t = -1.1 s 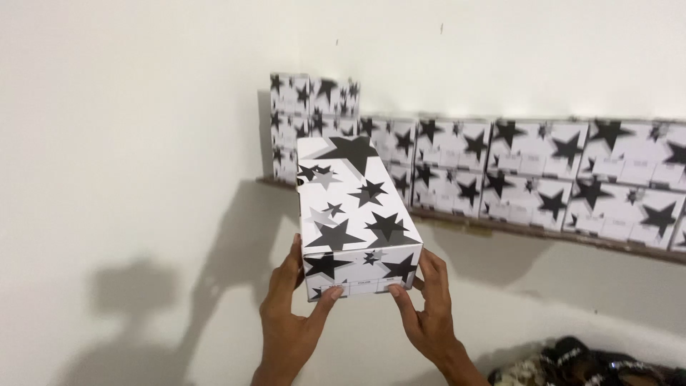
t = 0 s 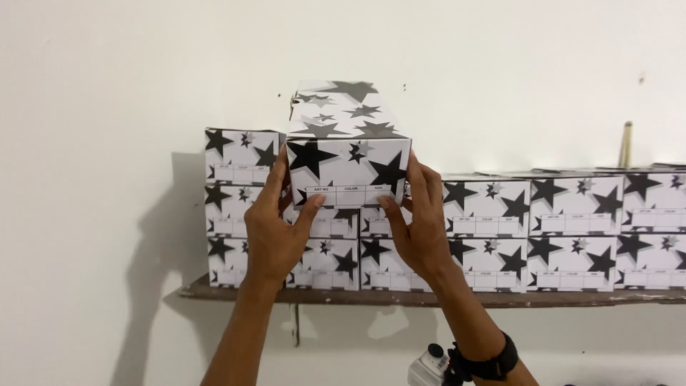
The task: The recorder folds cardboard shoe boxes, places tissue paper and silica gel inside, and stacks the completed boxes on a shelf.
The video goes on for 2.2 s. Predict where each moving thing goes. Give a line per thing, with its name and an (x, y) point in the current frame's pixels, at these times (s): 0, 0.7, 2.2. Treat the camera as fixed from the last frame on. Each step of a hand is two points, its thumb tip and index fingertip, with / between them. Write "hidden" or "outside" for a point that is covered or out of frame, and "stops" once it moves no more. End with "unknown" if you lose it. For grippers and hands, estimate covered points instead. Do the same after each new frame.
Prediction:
white shoe box with black stars: (347, 150) (328, 176) (341, 191)
left hand: (325, 197)/(284, 150) (304, 198)/(290, 164) (329, 231)/(325, 209)
right hand: (381, 197)/(407, 151) (353, 200)/(373, 166) (349, 232)/(359, 212)

